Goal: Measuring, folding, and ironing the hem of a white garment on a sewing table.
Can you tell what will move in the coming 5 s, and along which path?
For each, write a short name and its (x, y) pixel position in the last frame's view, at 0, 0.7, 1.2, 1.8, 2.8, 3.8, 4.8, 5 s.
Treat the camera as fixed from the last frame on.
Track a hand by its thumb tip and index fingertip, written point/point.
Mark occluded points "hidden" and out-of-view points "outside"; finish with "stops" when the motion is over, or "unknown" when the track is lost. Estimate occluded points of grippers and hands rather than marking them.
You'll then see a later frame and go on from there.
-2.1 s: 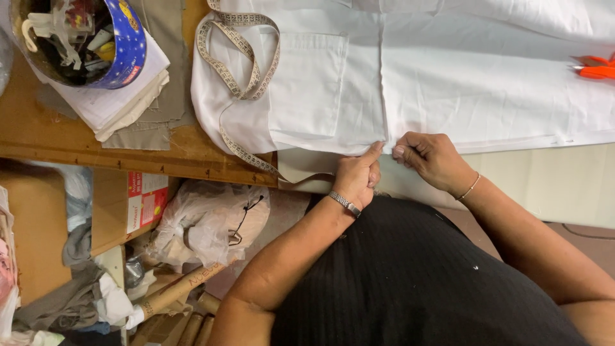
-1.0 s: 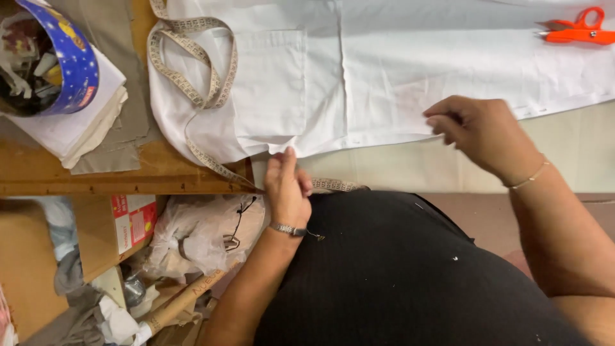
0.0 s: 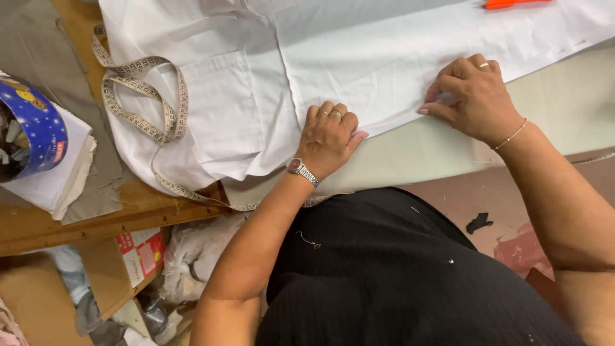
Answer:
white garment: (322, 62) (321, 59) (293, 49) stops
left hand: (366, 133)/(347, 129) (378, 129)/(374, 132) (373, 175)/(367, 142) (372, 183)/(373, 143) (381, 178)/(386, 130) (383, 171)/(388, 129) (379, 170)/(386, 131) (376, 169)/(387, 130)
right hand: (422, 111)/(432, 98) (417, 109)/(437, 97) (376, 184)/(381, 128) (377, 181)/(387, 123) (400, 173)/(419, 107) (415, 199)/(418, 204) (427, 223)/(427, 215) (410, 164)/(413, 152)

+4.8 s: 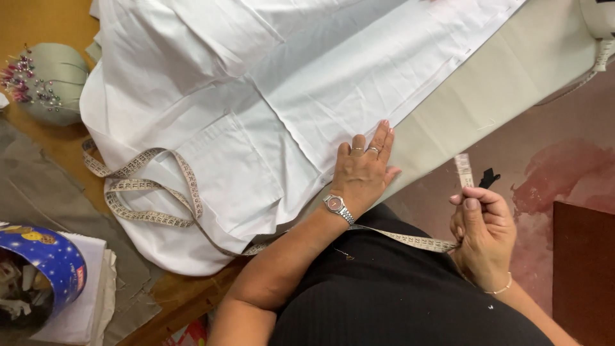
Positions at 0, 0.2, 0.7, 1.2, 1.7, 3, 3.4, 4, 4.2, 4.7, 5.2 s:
measuring tape: (183, 210) (184, 207) (188, 201) (188, 199) (189, 198) (180, 192) stops
purple and white steam iron: (601, 15) (601, 15) hidden hidden hidden hidden (464, 142) (439, 149) (424, 151) (436, 147) (486, 137)
left hand: (399, 169)/(391, 131) (396, 169)/(393, 130) (397, 167)/(393, 130) (395, 168)/(392, 132) (396, 168)/(392, 132) (399, 171)/(392, 131) (395, 175)/(386, 139) (338, 172)/(353, 162) (338, 171)/(348, 161) (359, 172)/(349, 168) (436, 75)/(421, 83)
right hand: (470, 200)/(466, 193) (432, 152)/(431, 140) (410, 142)/(404, 130) (417, 135)/(416, 115) (411, 139)/(408, 124) unknown

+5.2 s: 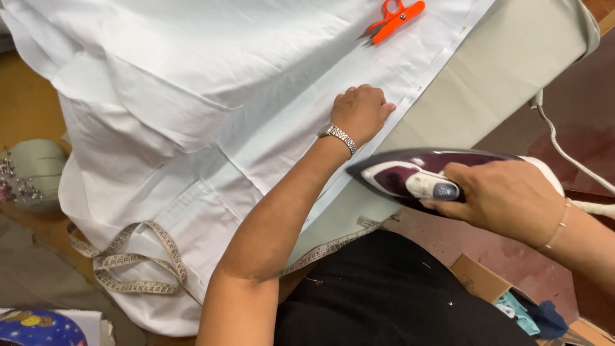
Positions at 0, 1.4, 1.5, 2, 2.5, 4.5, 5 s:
measuring tape: (144, 264) (144, 264) (144, 264) (144, 264) (144, 264) (179, 298) (156, 315)
purple and white steam iron: (432, 183) (458, 155) (453, 157) (442, 173) (441, 172) hidden hidden
left hand: (391, 109)/(379, 118) (341, 174)/(352, 181) (340, 179)/(348, 191) (343, 176)/(340, 178) (312, 207)/(319, 193) (278, 266)/(265, 269) (247, 293)/(248, 302)
right hand: (431, 205)/(476, 195) (463, 156)/(508, 159) (462, 159)/(502, 161) (450, 182)/(491, 178) (448, 183)/(483, 181) unknown

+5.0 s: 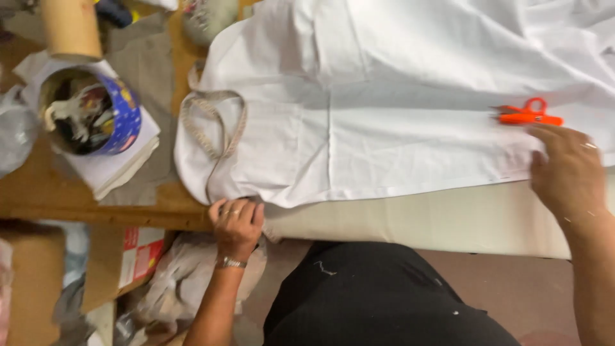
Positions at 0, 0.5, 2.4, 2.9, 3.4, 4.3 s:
white garment: (375, 115) (375, 115) (366, 54) (426, 96) (427, 143) (406, 155)
measuring tape: (219, 149) (207, 130) hidden (162, 154) stops
orange thread snips: (529, 115) (419, 109) hidden (191, 75) stops
left hand: (262, 202)/(255, 209) (222, 157)/(222, 158) (119, 16)/(125, 18) (243, 125)/(241, 126) (273, 176)/(270, 185) (331, 198)/(353, 192)
right hand: (539, 146)/(515, 122) (403, 119)/(385, 97) unknown

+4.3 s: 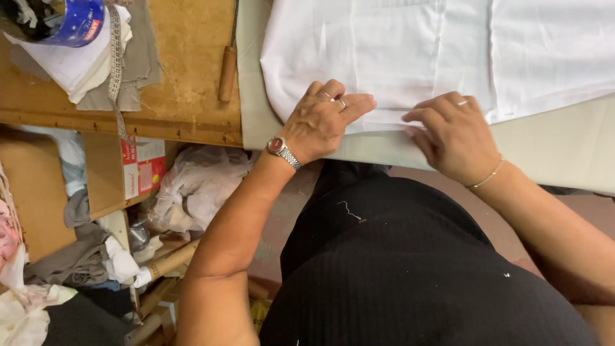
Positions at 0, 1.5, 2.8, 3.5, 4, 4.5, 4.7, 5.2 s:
white garment: (442, 58) (427, 45) (422, 47) (476, 31) (451, 34) (440, 50) (445, 41) outside
left hand: (342, 111)/(370, 103) (348, 133)/(345, 135) (346, 132)/(349, 132) (361, 115)/(397, 119) (352, 130)/(366, 130) (353, 128)/(356, 91) (363, 165)/(373, 119) (224, 80)/(218, 61)
right hand: (409, 131)/(409, 121) (379, 125)/(377, 118) (381, 125)/(381, 118) (495, 111)/(493, 104) (525, 121)/(528, 124) (442, 123)/(441, 121) (439, 119)/(440, 118) (451, 166)/(449, 161)

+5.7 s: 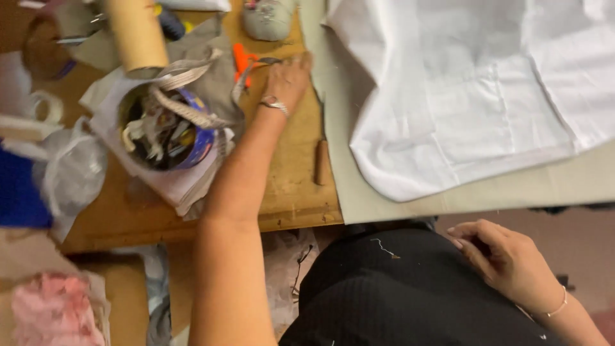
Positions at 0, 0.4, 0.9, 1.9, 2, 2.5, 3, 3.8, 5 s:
white garment: (490, 86) (490, 86) (490, 86) (454, 90) (455, 90) (460, 88) (450, 92) (448, 91) (453, 79)
measuring tape: (207, 86) (223, 102) (327, 107) (293, 118) stops
left hand: (300, 69)/(309, 52) (350, 133)/(359, 141) (499, 209)/(510, 217) (443, 168)/(455, 166) (445, 168)/(455, 166) (446, 153)/(438, 157) (441, 166)/(439, 163) (427, 169)/(421, 168) (450, 166)/(450, 160)
right hand: (459, 246)/(456, 238) (461, 247)/(457, 235) (502, 247)/(467, 257) (463, 181)/(454, 192) (462, 182)/(454, 193) (472, 173)/(470, 169) (458, 177)/(468, 178) (470, 188)/(467, 183) (454, 178)/(452, 192)

